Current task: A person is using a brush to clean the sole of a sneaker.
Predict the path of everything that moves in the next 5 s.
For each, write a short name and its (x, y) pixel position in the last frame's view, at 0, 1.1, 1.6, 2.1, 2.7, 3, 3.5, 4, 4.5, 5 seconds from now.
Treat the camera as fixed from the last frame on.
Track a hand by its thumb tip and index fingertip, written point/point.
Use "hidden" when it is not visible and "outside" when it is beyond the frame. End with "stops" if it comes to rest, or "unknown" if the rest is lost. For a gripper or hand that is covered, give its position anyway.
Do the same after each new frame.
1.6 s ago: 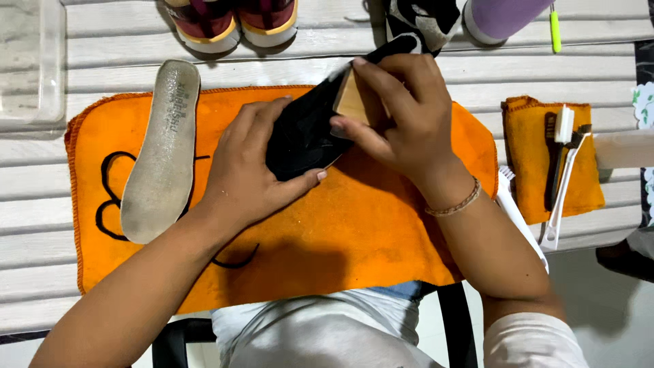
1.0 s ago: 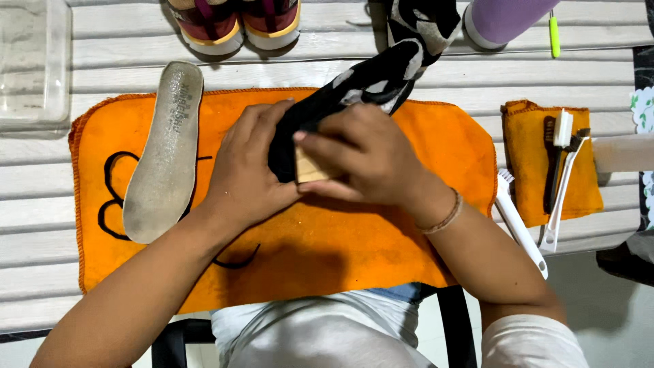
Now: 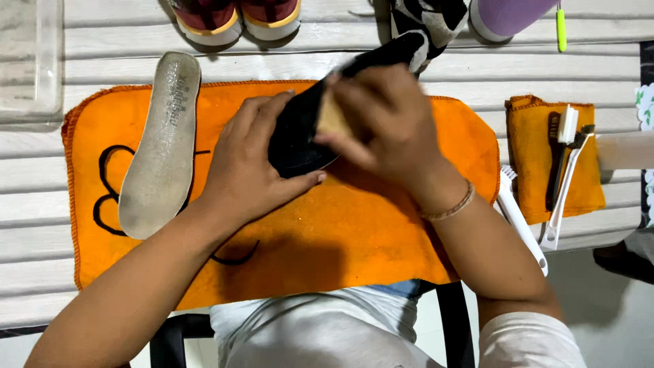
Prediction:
wooden scrub brush: (337, 114) (330, 134) (327, 139) (342, 111) (318, 164) (342, 113) (321, 152) (327, 150) (325, 139) (322, 145)
black and white sneaker: (327, 102) (337, 90) (345, 88) (327, 100) (347, 94) (325, 101) (345, 91) stops
right hand: (316, 136)/(334, 78) (311, 160)/(325, 97) (306, 166)/(311, 111) (318, 139)/(337, 76) (305, 195)/(301, 137) (317, 140)/(338, 76) (305, 180)/(307, 121) (310, 179)/(308, 123) (307, 164)/(311, 105) (304, 172)/(308, 116)

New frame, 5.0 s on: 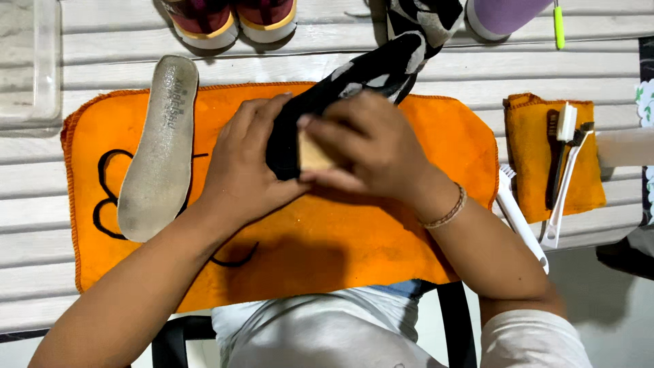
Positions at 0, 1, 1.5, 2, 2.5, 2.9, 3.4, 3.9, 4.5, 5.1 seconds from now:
wooden scrub brush: (319, 148) (333, 136) (329, 135) (373, 85) (381, 78) (424, 58) (368, 113) (321, 151) stops
black and white sneaker: (341, 90) (334, 91) (334, 90) (332, 111) (336, 109) (343, 106) (338, 106) (343, 96) stops
right hand: (301, 175)/(305, 120) (312, 164)/(320, 106) (307, 161)/(318, 105) (345, 98)/(383, 45) (353, 91)/(397, 40) (399, 69)/(443, 12) (349, 137)/(368, 77) (315, 168)/(309, 137) (314, 162)/(313, 129) (310, 167)/(310, 130)

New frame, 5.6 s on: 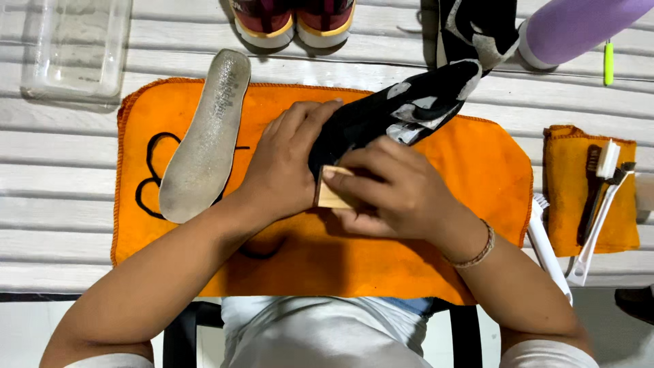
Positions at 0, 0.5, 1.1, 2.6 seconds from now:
wooden scrub brush: (338, 188) (355, 167) (374, 149) (47, 39)
black and white sneaker: (393, 114) (385, 114) (381, 109) (419, 91)
left hand: (341, 167)/(340, 105) (358, 190)/(339, 108) (352, 189)/(335, 103) (350, 185)/(339, 131)
right hand: (331, 210)/(329, 175) (348, 189)/(358, 154) (377, 164)/(390, 123) (51, 35)/(33, 23)

